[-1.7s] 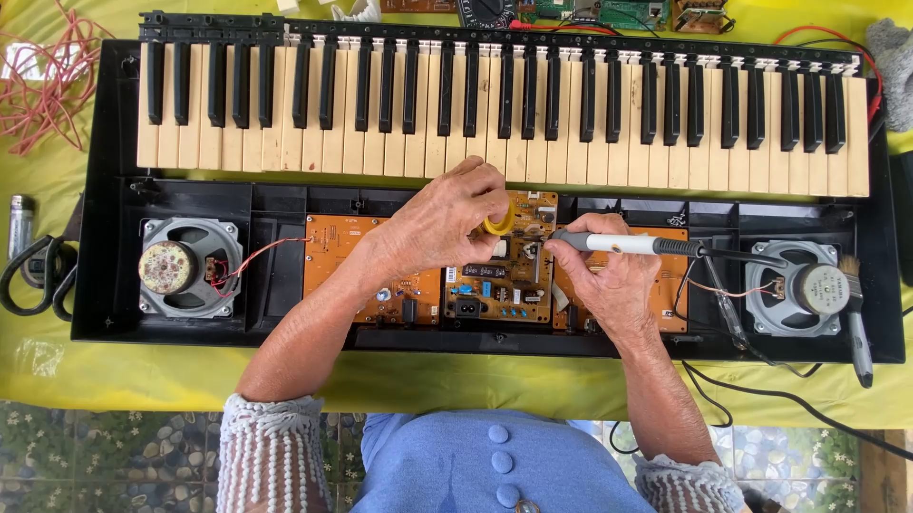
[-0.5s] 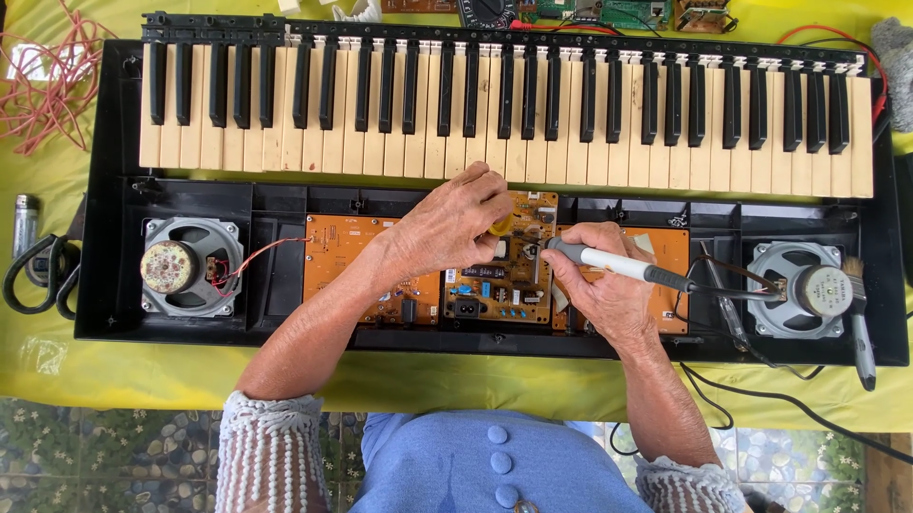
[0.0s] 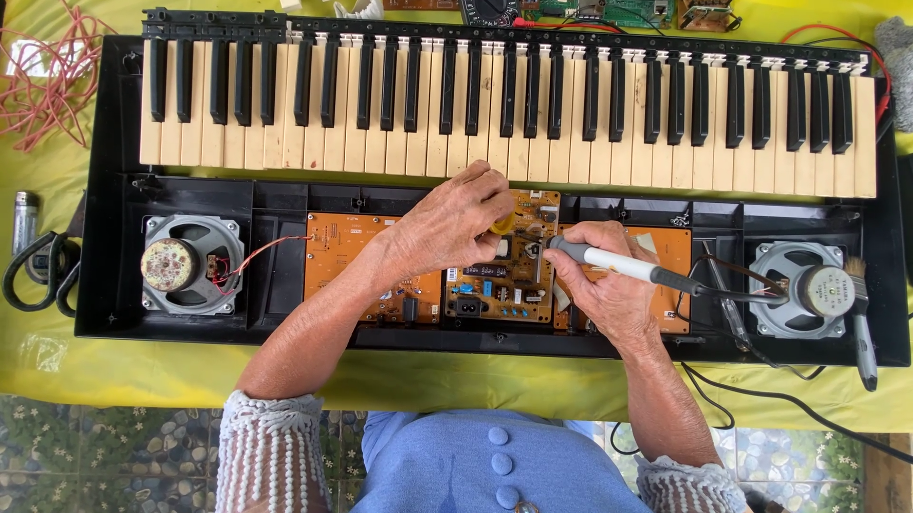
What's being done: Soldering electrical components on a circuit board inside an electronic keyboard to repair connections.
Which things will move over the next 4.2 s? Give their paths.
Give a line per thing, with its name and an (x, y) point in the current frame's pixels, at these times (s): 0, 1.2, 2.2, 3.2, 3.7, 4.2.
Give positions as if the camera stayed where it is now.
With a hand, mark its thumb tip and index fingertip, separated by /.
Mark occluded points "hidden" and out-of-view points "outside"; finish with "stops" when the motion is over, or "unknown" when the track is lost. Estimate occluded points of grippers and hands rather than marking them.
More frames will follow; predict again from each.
white and grey soldering iron: (602, 259) (669, 159) (647, 194) (595, 213) (595, 209) (600, 202)
yellow solder wire spool: (501, 219) (484, 176) (490, 177) (494, 192) (497, 187) (485, 173)
left hand: (492, 234)/(499, 218) (483, 194)/(479, 185) (491, 197)/(487, 187) (499, 200)/(486, 196) (500, 199)/(486, 195) (494, 199)/(480, 184)
right hand: (551, 246)/(571, 236) (599, 145)/(612, 150) (580, 167)/(568, 173) (549, 177)/(550, 191) (550, 173)/(552, 190) (557, 163)/(561, 181)

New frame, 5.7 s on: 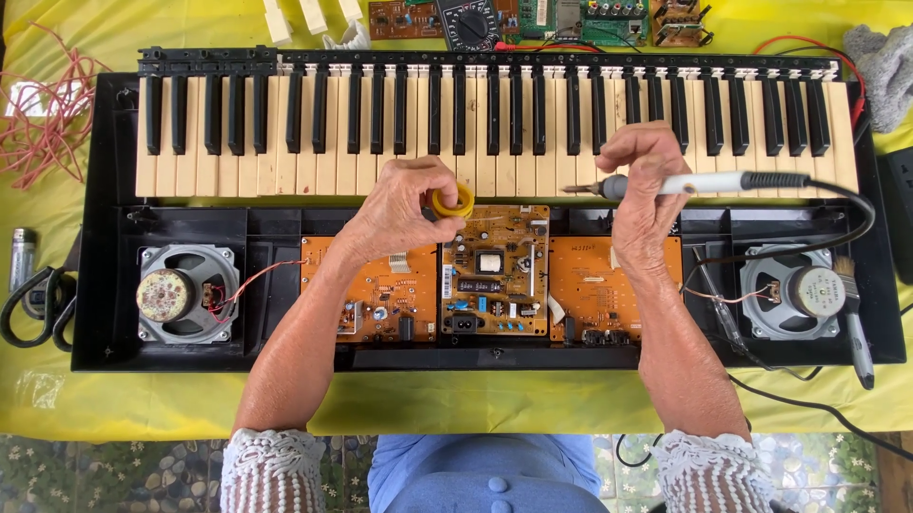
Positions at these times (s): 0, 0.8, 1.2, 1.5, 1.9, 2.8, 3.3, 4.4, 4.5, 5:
white and grey soldering iron: (685, 182) (613, 213) (615, 219) (604, 222) (610, 218) (593, 241) (550, 253) (571, 243) (576, 245) (576, 250)
yellow solder wire spool: (452, 200) (468, 213) (467, 212) (469, 213) (480, 218) (439, 164) (498, 222) (514, 218) (518, 217) (526, 220)
left hand: (461, 219)/(451, 211) (464, 230)/(459, 224) (461, 225)/(459, 217) (462, 226)/(461, 219) (473, 230)/(476, 222) (448, 188)/(440, 181) (504, 244)/(489, 234) (507, 244)/(501, 235) (510, 245)/(508, 233) (518, 247)/(509, 232)
right hand: (657, 148)/(614, 151) (557, 178)/(559, 203) (557, 182)/(560, 208) (555, 183)/(562, 212) (565, 178)/(574, 208) (528, 217)/(529, 198) (502, 254)/(524, 196) (529, 229)/(536, 195) (535, 228)/(541, 193) (536, 235)/(540, 180)

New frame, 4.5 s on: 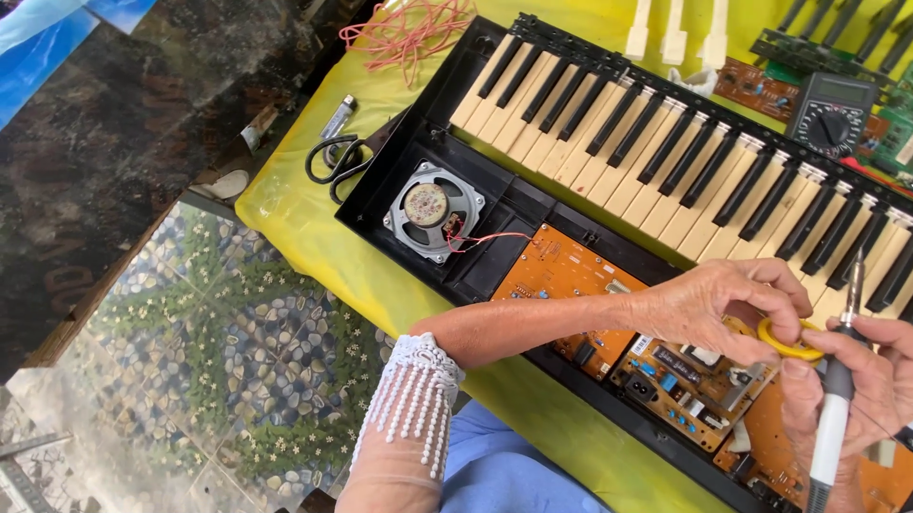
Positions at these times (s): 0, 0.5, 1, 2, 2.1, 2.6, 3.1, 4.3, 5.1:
white and grey soldering iron: (835, 402) (839, 408) (910, 439) (849, 406) (853, 408) (852, 413) (841, 414) (882, 419) (912, 433)
yellow solder wire spool: (792, 338) (805, 348) (867, 365) (814, 338) (818, 338) (816, 347) (804, 347) (811, 313) (804, 304)
left hand: (775, 360)/(786, 349) (781, 367)/(799, 352) (815, 343)/(866, 309) (592, 394)/(614, 396) (568, 392)/(592, 395) unknown
right hand: (796, 357)/(821, 328) (799, 366)/(837, 317) (858, 382)/(901, 350) (782, 346)/(855, 323) (781, 347)/(854, 324) (795, 358)/(859, 336) (775, 363)/(855, 332) (817, 345)/(850, 342) (834, 348)/(837, 344)

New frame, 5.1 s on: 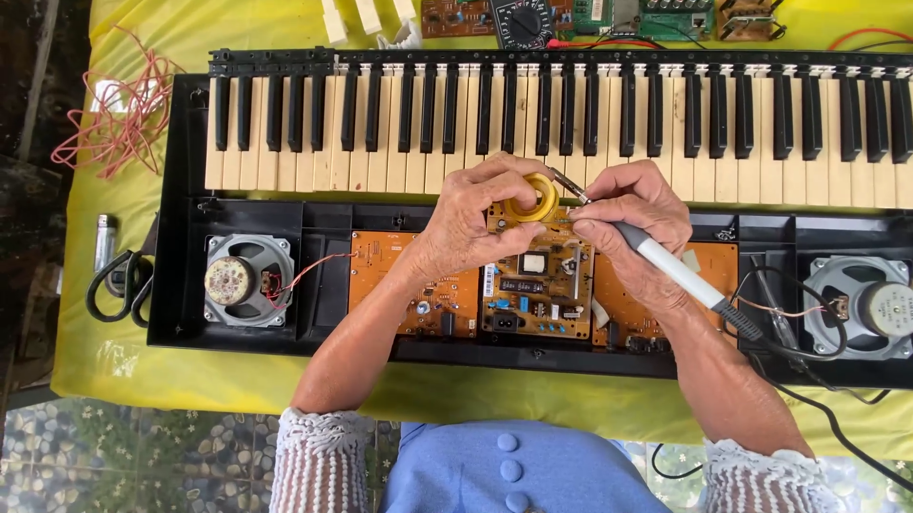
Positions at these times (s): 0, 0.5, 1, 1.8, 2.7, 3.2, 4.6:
white and grey soldering iron: (652, 251) (660, 244) (698, 184) (653, 192) (628, 216) (611, 219) (613, 231)
yellow solder wire spool: (531, 197) (510, 189) (470, 200) (510, 206) (516, 214) (517, 214) hidden
left hand: (545, 222)/(530, 214) (524, 213)/(512, 206) (475, 220)/(477, 200) (504, 226)/(524, 197) (502, 221)/(523, 206) (503, 224)/(522, 208) (498, 224)/(533, 207)
right hand: (575, 216)/(577, 211) (584, 202)/(582, 202) (609, 181)/(630, 154) (593, 193)/(605, 185) (580, 209)/(596, 200) (573, 216)/(584, 208) (566, 218)/(575, 209)

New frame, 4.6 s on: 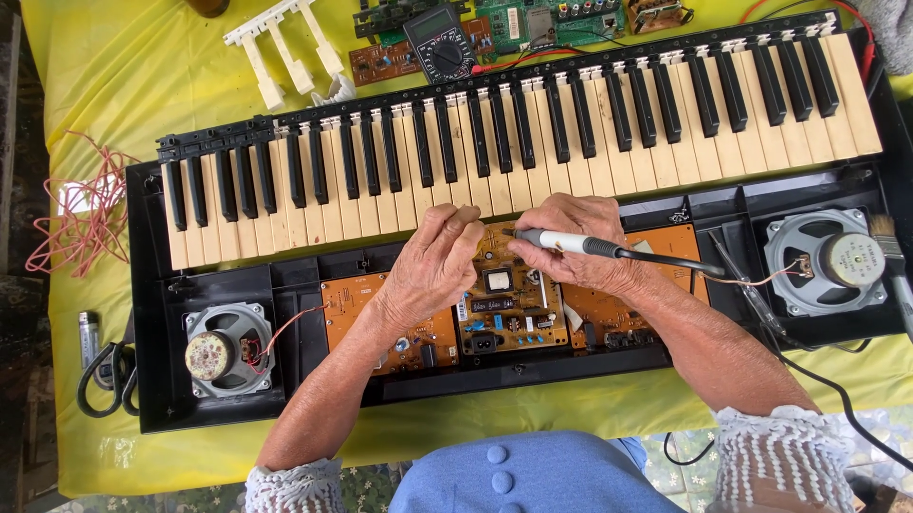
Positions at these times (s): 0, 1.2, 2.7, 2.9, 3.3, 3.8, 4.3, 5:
white and grey soldering iron: (558, 241) (584, 199) (591, 183) (592, 181) (594, 178) (580, 181) (558, 211) (564, 208)
yellow solder wire spool: hidden (508, 230) hidden hidden hidden (526, 214) (521, 215) (506, 230)
left hand: (453, 252)/(480, 231) (489, 239)/(514, 222) (523, 217)/(551, 206) (529, 214)/(551, 206) (532, 213)/(543, 212) (526, 230)/(529, 226) (519, 232)/(527, 221) (502, 243)/(503, 234)
right hand: (511, 236)/(518, 227) (545, 202)/(558, 201) (554, 187)/(564, 192) (555, 185)/(567, 190) (557, 180)/(571, 185) (548, 186)/(561, 190) (537, 207)/(550, 211) (534, 198)/(567, 208)

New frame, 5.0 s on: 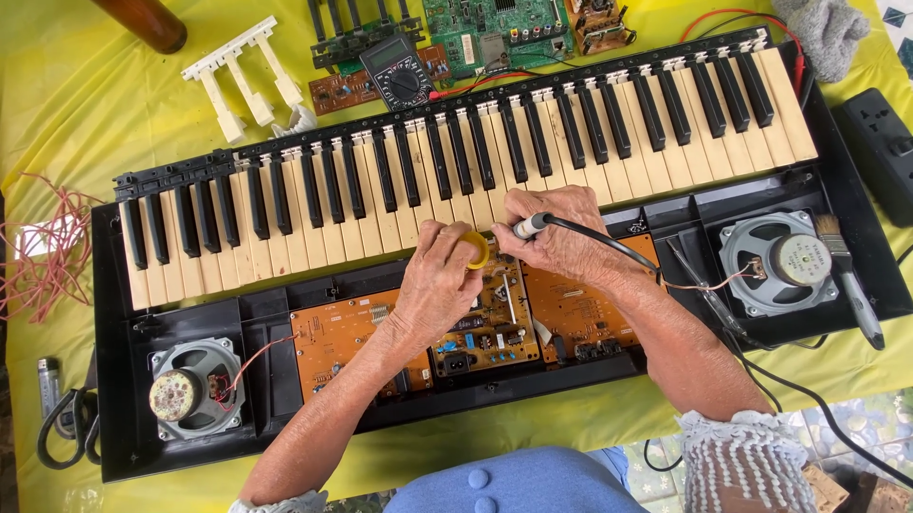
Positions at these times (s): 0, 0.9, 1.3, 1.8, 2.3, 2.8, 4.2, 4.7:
white and grey soldering iron: (524, 228) (529, 225) (528, 222) (528, 224) (540, 234) (548, 235) (542, 241) (538, 246)
yellow solder wire spool: (472, 251) (466, 264) (464, 262) (466, 262) (459, 259) (445, 254) (438, 254) (436, 252)
left hand: (470, 263)/(470, 255) (470, 278)/(462, 274) (467, 279)/(460, 274) (476, 273)/(461, 274) (467, 269)/(457, 268) (451, 267)/(447, 260) (436, 272)/(441, 258) (436, 271)/(438, 255)
right hand: (494, 220)/(527, 228) (503, 215)/(528, 226) (505, 214)/(527, 223) (502, 213)/(530, 226) (508, 219)/(530, 230) (510, 222)/(530, 232) (499, 239)/(508, 242) (495, 243)/(502, 244)

